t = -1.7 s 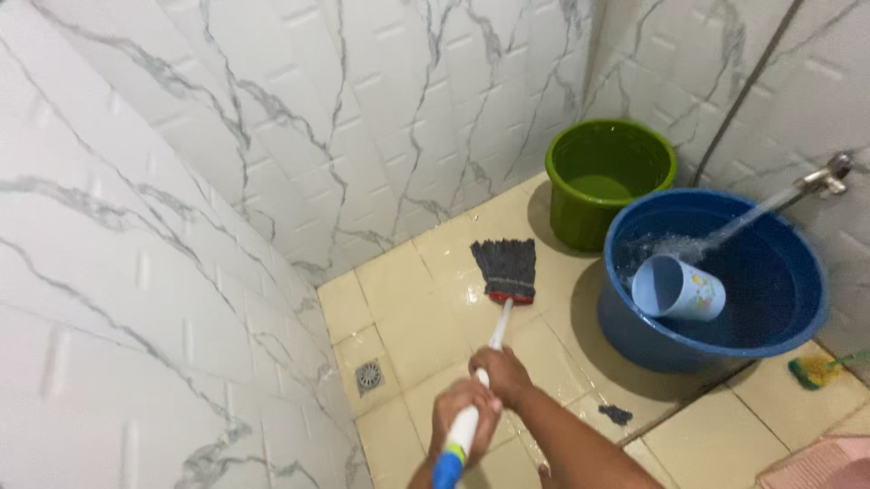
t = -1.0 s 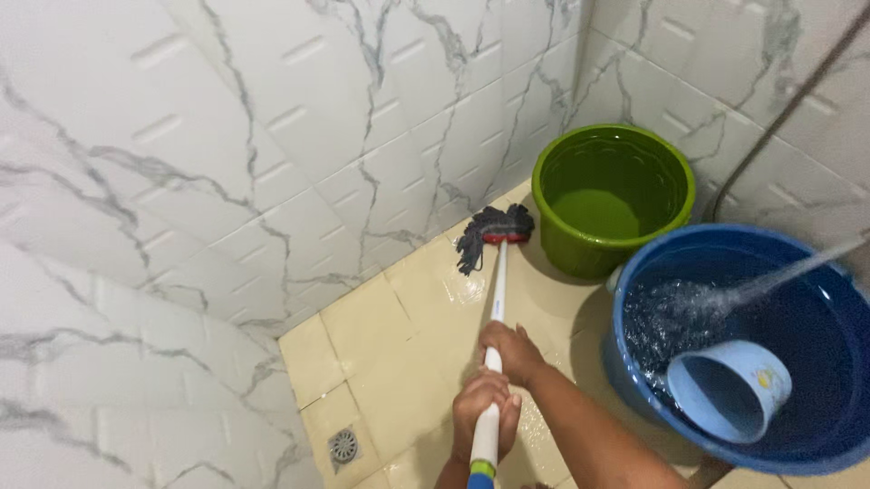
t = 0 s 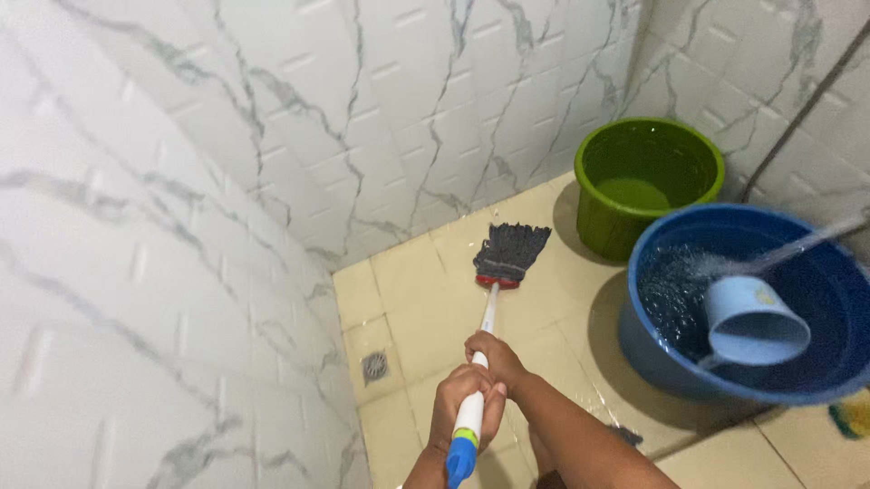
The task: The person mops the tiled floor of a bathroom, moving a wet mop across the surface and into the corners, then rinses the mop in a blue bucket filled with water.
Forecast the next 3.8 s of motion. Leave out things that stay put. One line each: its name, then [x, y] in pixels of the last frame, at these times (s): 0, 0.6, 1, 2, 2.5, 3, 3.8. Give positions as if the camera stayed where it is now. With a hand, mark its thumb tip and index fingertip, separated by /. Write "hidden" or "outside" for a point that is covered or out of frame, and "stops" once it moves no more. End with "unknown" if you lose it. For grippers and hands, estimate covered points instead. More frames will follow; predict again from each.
string mop with white handle: [488, 316] [468, 284] [467, 226] [470, 425] [428, 296] [427, 285] [446, 430]
left hand: [502, 390]/[487, 401] [488, 345]/[479, 357] [490, 263]/[480, 270] outside [462, 352]/[454, 367] [464, 340]/[456, 349] outside
right hand: [470, 356]/[470, 355] [459, 343]/[467, 335] [465, 279]/[469, 274] [473, 465]/[483, 477] [436, 348]/[440, 343] [438, 335]/[442, 334] [459, 485]/[464, 481]

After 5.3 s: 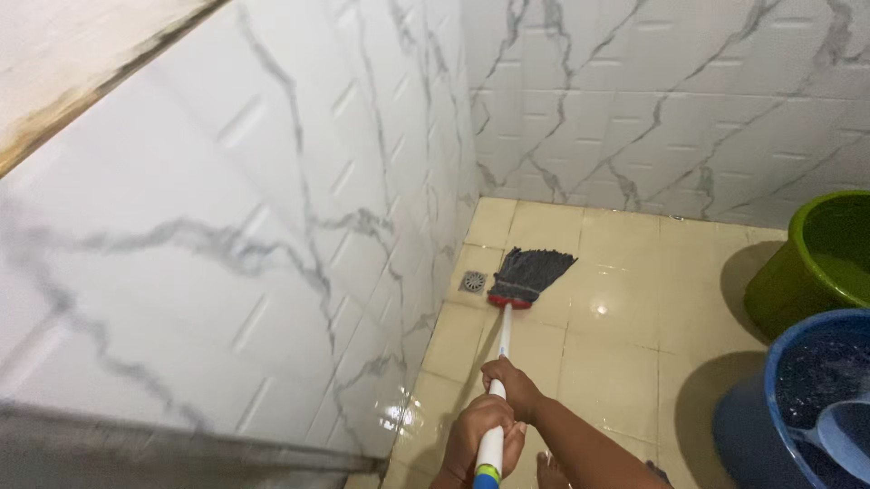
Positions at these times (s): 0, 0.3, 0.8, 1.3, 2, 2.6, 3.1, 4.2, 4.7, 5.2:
string mop with white handle: [504, 340] [491, 340] [494, 233] [494, 204] [494, 194] [510, 171] [505, 170] [495, 184] [487, 174] [485, 193]
left hand: [519, 427]/[503, 432] [524, 434]/[508, 437] [519, 284]/[510, 287] [500, 243]/[491, 248] [497, 221]/[487, 218] [503, 198]/[497, 197] [497, 181]/[491, 179] [501, 214]/[493, 220] [490, 198]/[484, 202] [485, 219]/[477, 222]
right hand: [487, 394]/[494, 388] [482, 395]/[480, 383] [490, 290]/[493, 287] [483, 258]/[479, 252] [477, 247]/[479, 241] [483, 228]/[486, 225] [488, 229]/[480, 216] [476, 238]/[480, 237] [473, 225]/[475, 222] [469, 246]/[470, 240]

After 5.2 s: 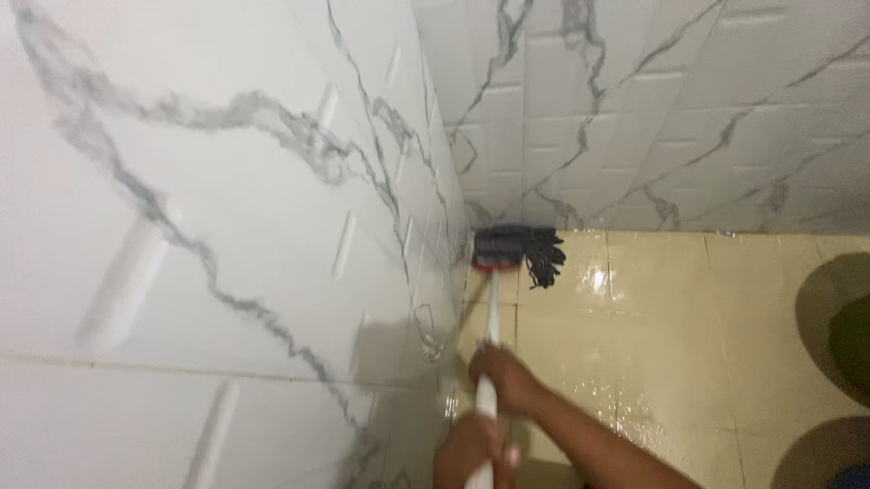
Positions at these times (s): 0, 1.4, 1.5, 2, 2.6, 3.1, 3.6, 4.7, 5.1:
string mop with white handle: [493, 323] [506, 307] [502, 296] [523, 313] [532, 337] [540, 353] [566, 314] [616, 331] [652, 301]
left hand: [508, 431]/[495, 443] [553, 407]/[530, 416] [539, 377]/[521, 388] [554, 446]/[541, 446] [547, 473]/[526, 476] [553, 487]/outside [579, 425]/[567, 426] outside/[619, 484] [695, 435]/[682, 426]
right hand: [479, 388]/[478, 377] [517, 343]/[518, 349] [500, 315]/[499, 326] [517, 363]/[518, 365] [514, 391]/[512, 393] [525, 405]/[522, 403] [543, 355]/[538, 357] [590, 380]/[580, 387] [607, 357]/[604, 356]

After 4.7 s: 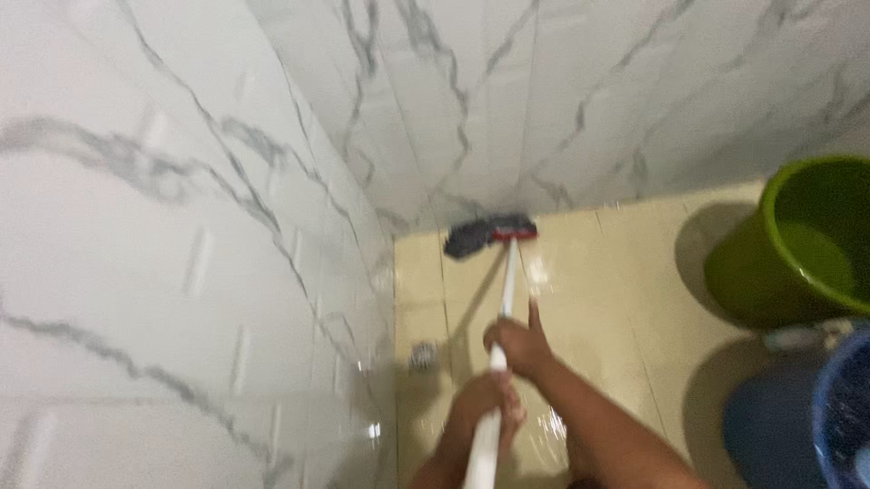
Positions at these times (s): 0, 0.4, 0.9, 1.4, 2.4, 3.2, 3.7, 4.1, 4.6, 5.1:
string mop with white handle: [507, 299] [532, 266] [582, 282] [599, 275] [450, 470] [405, 404] [405, 433] [407, 395] [407, 290] [416, 279]
left hand: [525, 437]/[517, 431] [569, 371]/[559, 366] [637, 394]/[626, 391] [687, 374]/[677, 373] outside outside outside outside [461, 383]/[453, 402] [466, 347]/[456, 358]
right hand: [500, 351]/[493, 360] [513, 327]/[510, 326] [567, 351]/[563, 346] [606, 347]/[608, 352] outside [415, 470]/[415, 468] outside [423, 455]/[425, 457] [421, 342]/[424, 342] [431, 323]/[431, 324]

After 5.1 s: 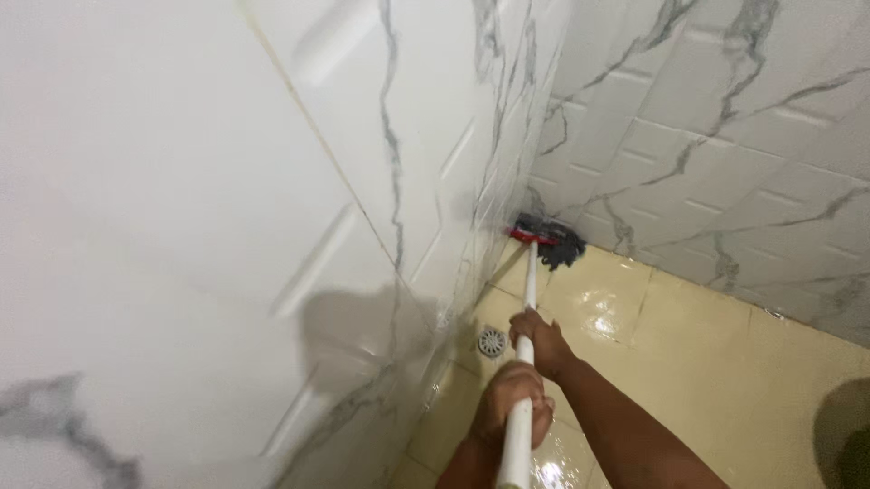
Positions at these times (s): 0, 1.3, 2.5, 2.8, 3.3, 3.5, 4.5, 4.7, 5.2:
string mop with white handle: [530, 292] outside outside outside outside outside outside outside outside
left hand: [549, 389]/[535, 392] outside outside outside outside outside outside outside outside
right hand: [512, 337]/[511, 338] outside outside outside outside outside outside outside outside

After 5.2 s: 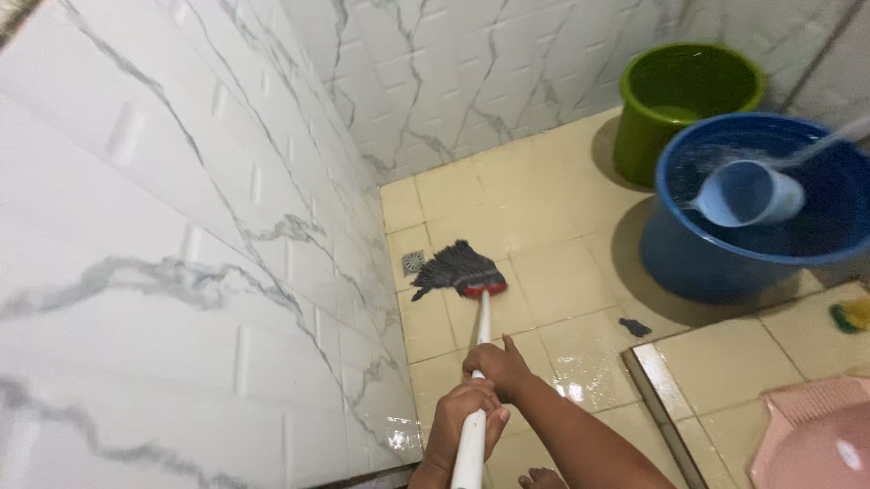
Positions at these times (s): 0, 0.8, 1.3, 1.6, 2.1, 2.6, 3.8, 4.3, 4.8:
string mop with white handle: [484, 329] [590, 363] [612, 240] [608, 282] [583, 405] [598, 309] [626, 132] [732, 90] [861, 51]
left hand: [506, 407]/[494, 414] [595, 468]/[583, 471] [634, 297]/[622, 297] [624, 363]/[609, 365] outside [597, 386]/[581, 385] [666, 111]/[657, 107] [802, 51]/[801, 51] outside
right hand: [474, 384]/[473, 379] [555, 411]/[560, 407] [588, 288]/[587, 290] [577, 330]/[579, 331] [541, 438]/[543, 431] [561, 353]/[562, 350] [604, 163]/[604, 159] [680, 127]/[694, 114] [789, 82]/[788, 89]

